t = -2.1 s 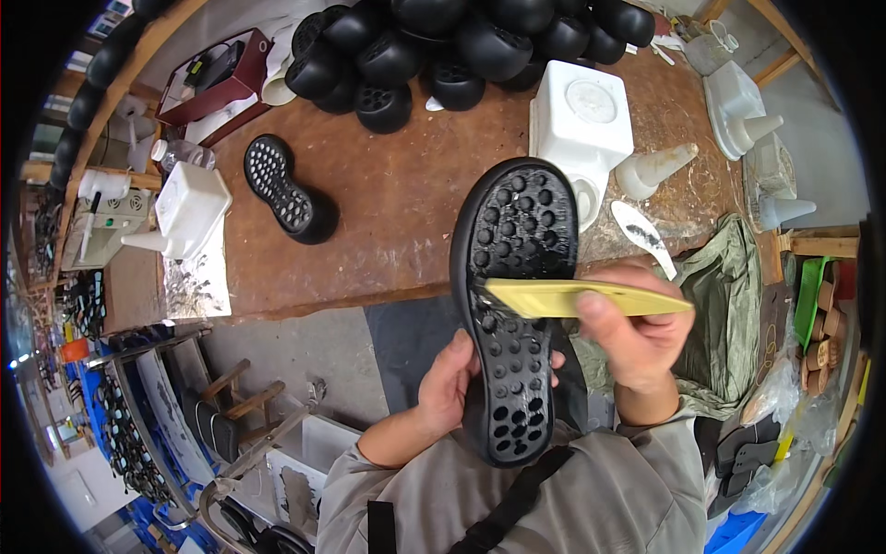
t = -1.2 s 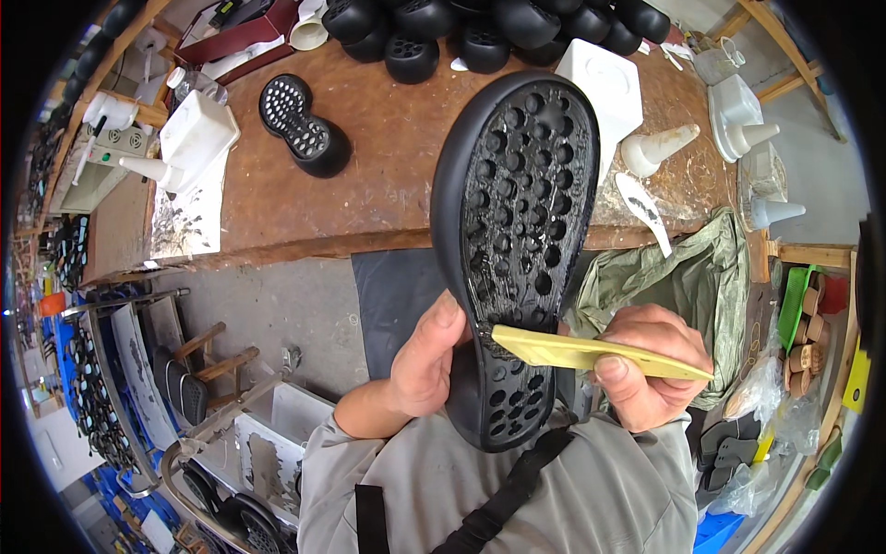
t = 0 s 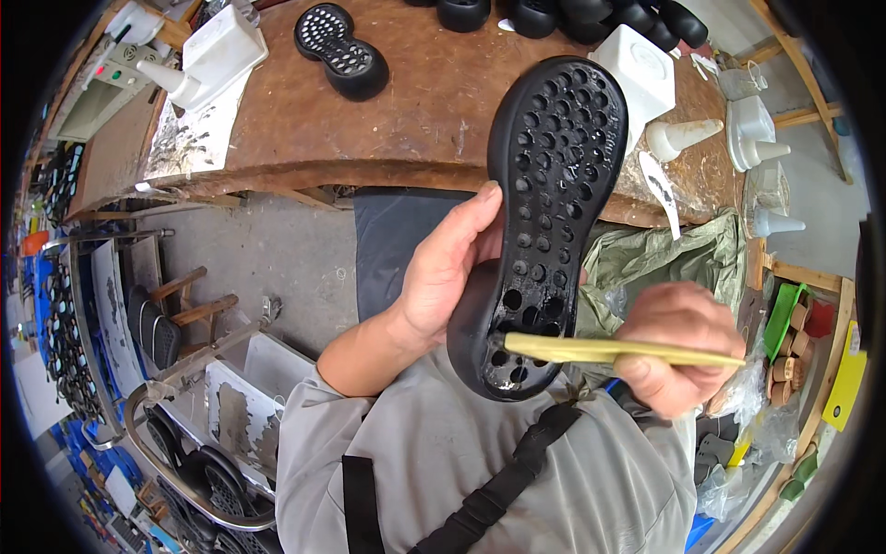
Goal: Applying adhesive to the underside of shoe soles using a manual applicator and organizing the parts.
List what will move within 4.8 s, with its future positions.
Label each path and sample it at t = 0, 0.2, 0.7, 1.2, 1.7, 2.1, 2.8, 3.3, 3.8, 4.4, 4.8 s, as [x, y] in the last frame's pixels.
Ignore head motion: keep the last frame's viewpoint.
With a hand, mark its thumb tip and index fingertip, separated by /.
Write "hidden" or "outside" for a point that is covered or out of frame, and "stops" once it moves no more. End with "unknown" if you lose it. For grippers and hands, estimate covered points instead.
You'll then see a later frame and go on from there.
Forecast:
black shoe sole with dark holes: [543, 233] [536, 239] [545, 274] [496, 336] [544, 209] [505, 181] [419, 93] hidden hidden hidden hidden
yellow glue brush: [619, 352] [589, 387] [592, 370] [602, 313] [638, 224] [582, 218] [673, 158] [803, 134] [824, 206] [793, 172] [797, 258]
white plastic glue dispenser: [637, 80] [637, 80] [637, 80] [637, 80] [637, 80] [637, 80] [637, 80] [637, 80] [637, 80] [642, 97] [629, 115]
left hand: [488, 182]/[568, 204] [488, 182]/[562, 214] [525, 217]/[577, 236] [535, 237]/[574, 258] [493, 186]/[556, 200] [466, 165]/[521, 180] [328, 202]/[333, 112] unknown
right hand: [600, 386]/[610, 360] [581, 393]/[584, 369] [577, 385]/[556, 372] [593, 339]/[572, 335] [641, 216]/[636, 194] [596, 217]/[596, 201] [687, 161]/[676, 160] [810, 133]/[797, 130] [831, 210]/[822, 207] [800, 172]/[789, 174] [806, 260]/[795, 259]

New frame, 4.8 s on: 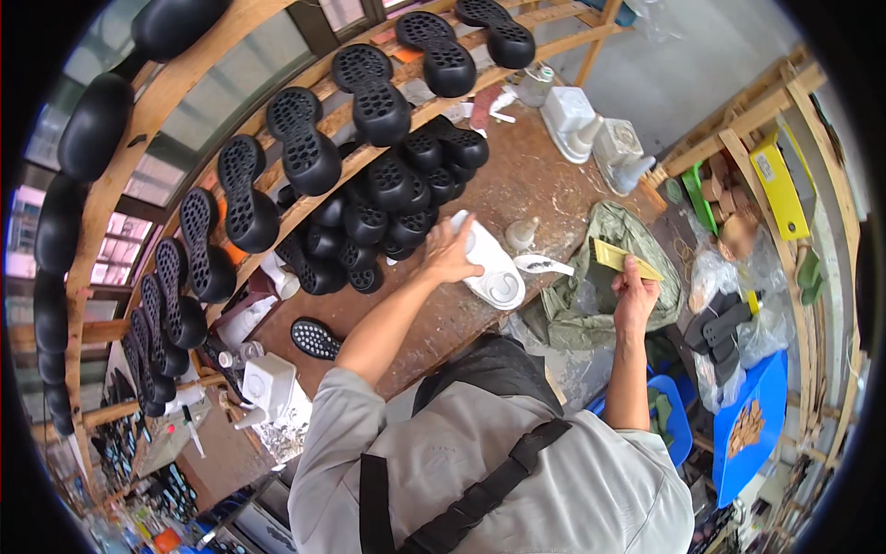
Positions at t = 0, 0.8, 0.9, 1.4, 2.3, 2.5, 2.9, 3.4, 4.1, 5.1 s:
black shoe sole with white-filled holes: [317, 339] [317, 339] [317, 339] [317, 339] [382, 336] [438, 341] [435, 342] [440, 334] [466, 348] [469, 352]
yellow glue brush: [626, 260] [610, 259] [609, 262] [604, 251] [547, 320] [528, 341] [527, 308] [518, 271] [512, 276] [540, 294]
white plastic glue dispenser: [486, 262] [493, 307] [483, 319] [480, 238] stops
left hand: [477, 276]/[472, 216] [464, 315]/[464, 287] [463, 313]/[468, 289] [486, 268]/[471, 228] [392, 370]/[378, 359] [422, 443]/[395, 372] [442, 416]/[400, 361] [483, 369]/[415, 357] [507, 382]/[453, 363] [469, 402]/[471, 361]
right hand: [633, 256]/[626, 260] [616, 255]/[612, 266] [619, 258]/[615, 270] [614, 250]/[608, 255] [453, 373]/[434, 333] [516, 373]/[491, 326] [522, 314]/[508, 288] [518, 272]/[516, 267] [511, 278]/[510, 273] [542, 287]/[539, 284]

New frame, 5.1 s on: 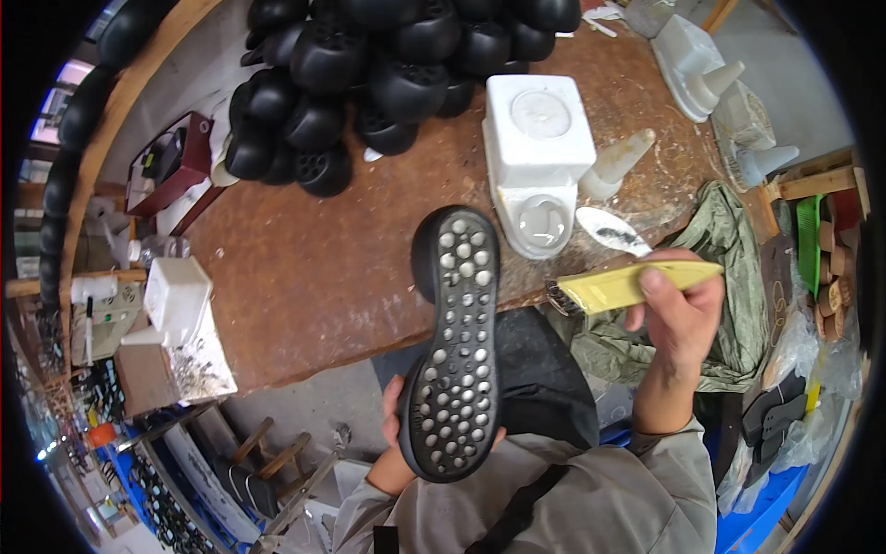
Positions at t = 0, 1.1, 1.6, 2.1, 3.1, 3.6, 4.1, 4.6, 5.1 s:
black shoe sole with white-filled holes: [455, 346] [485, 339] [491, 344] [475, 464] [428, 297] [432, 282] [453, 322] [438, 415] [456, 468]
yellow glue brush: [631, 285] [584, 475] [541, 504] [522, 542] [577, 235] [586, 233] [514, 401] [489, 511] outside
left hand: [412, 451]/[446, 372] [351, 442]/[365, 426] [389, 449]/[420, 429] [369, 500]/[457, 457] [483, 361]/[375, 331] [485, 351]/[383, 343] [359, 413]/[434, 317] [337, 457]/[436, 381] [382, 463]/[410, 391]
right hand: [642, 271]/[633, 264] [574, 468]/[586, 447] [537, 505]/[549, 493] [518, 542]/[524, 537] [576, 237]/[576, 224] [587, 229]/[582, 229] [508, 405]/[512, 379] [485, 511]/[484, 500] outside

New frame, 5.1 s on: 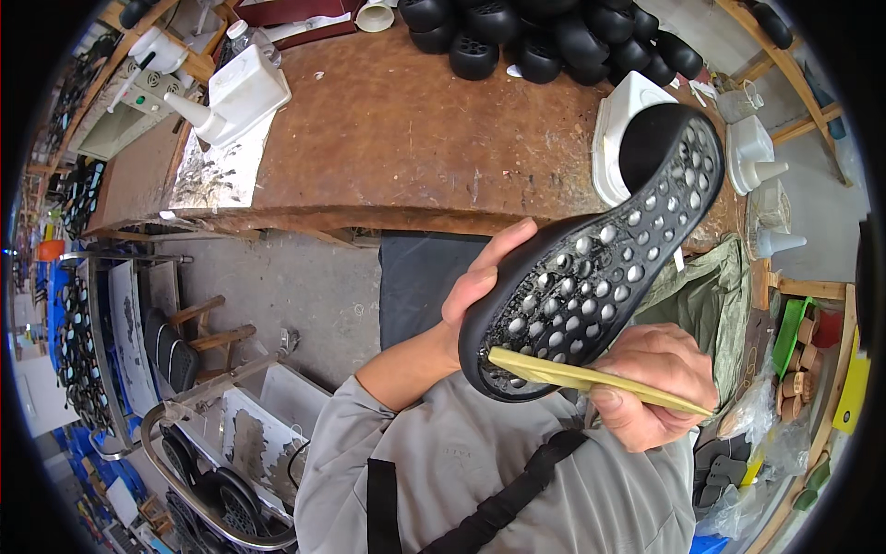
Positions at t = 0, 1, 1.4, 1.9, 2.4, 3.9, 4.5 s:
black shoe sole with white-filled holes: [598, 256] [602, 313] [545, 283] [553, 296] [557, 291] [536, 226] [602, 240]
yellow glue brush: [595, 381] [646, 378] [644, 256] [609, 298] [621, 354] [654, 221] [672, 206]
left hand: [484, 261]/[534, 208] [564, 408]/[561, 265] [447, 252]/[542, 186] [459, 238]/[571, 195] [480, 229]/[581, 202] [510, 220]/[550, 232] [559, 231]/[609, 268]
right hand: [589, 387]/[604, 363] [652, 390]/[641, 370] [643, 266]/[645, 242] [599, 303]/[610, 275] [615, 360]/[624, 337] [663, 215]/[658, 216] [672, 215]/[673, 198]

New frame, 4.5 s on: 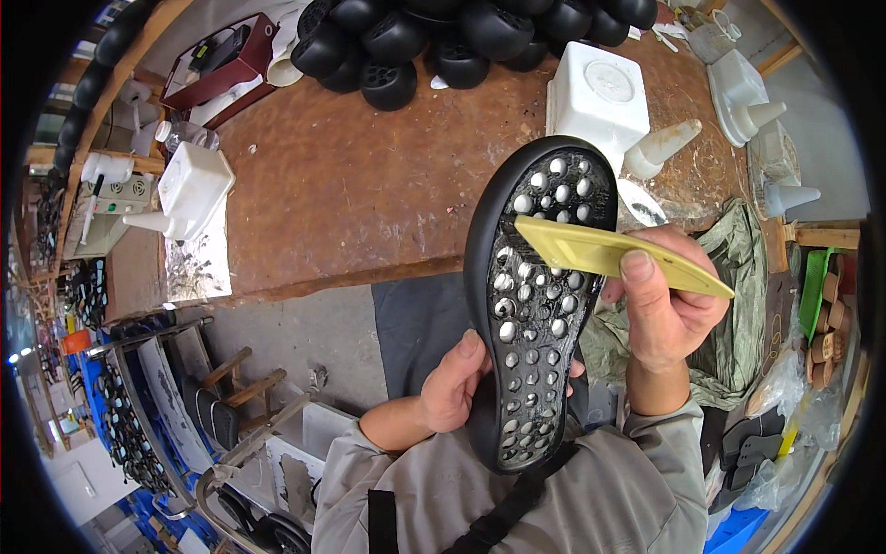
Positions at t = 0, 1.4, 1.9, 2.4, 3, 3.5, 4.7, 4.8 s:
black shoe sole with white-filled holes: [537, 305] [454, 348] [484, 376] [509, 394] [473, 439] [496, 354] [384, 263] [348, 244]
yellow glue brush: [619, 255] [541, 502] [535, 508] [534, 504] [521, 462] [589, 335] [640, 198] [648, 176]
left hand: [467, 325]/[559, 323] [388, 339]/[480, 321] [430, 334]/[521, 345] [481, 333]/[544, 354] [505, 354]/[546, 362] [446, 333]/[514, 335] [363, 362]/[344, 273] [298, 336]/[320, 247]
right hand: [619, 269]/[622, 242] [535, 507]/[548, 493] [527, 512]/[531, 500] [526, 522]/[514, 505] [519, 488]/[506, 480] [585, 365]/[576, 339] [654, 192]/[644, 192] [666, 174]/[653, 176]

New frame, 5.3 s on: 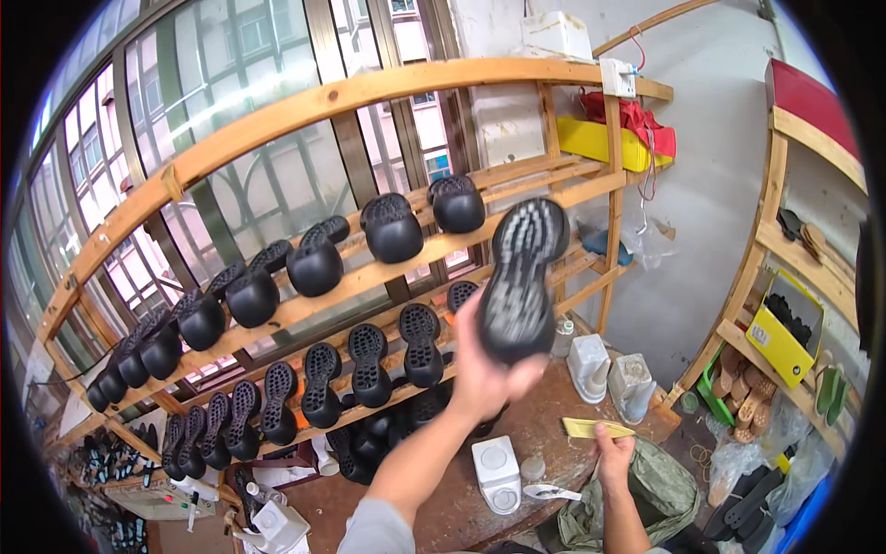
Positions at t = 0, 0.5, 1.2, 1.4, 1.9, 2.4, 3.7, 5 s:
black shoe sole with white-filled holes: [521, 281] [510, 179] hidden hidden hidden hidden hidden hidden
yellow glue brush: [597, 429] [639, 431] [536, 404] [518, 429] [462, 497] [478, 509] [499, 509] [504, 501]
left hand: [535, 357]/[481, 294] [542, 193]/[497, 182] [284, 546]/outside outside unknown
right hand: [597, 426]/[592, 429] [644, 426]/[637, 434] [580, 408]/[578, 417] [490, 438]/[496, 448] [471, 493]/[478, 500] [483, 504]/[480, 507] [504, 506]/[504, 509] [510, 497]/[515, 504]

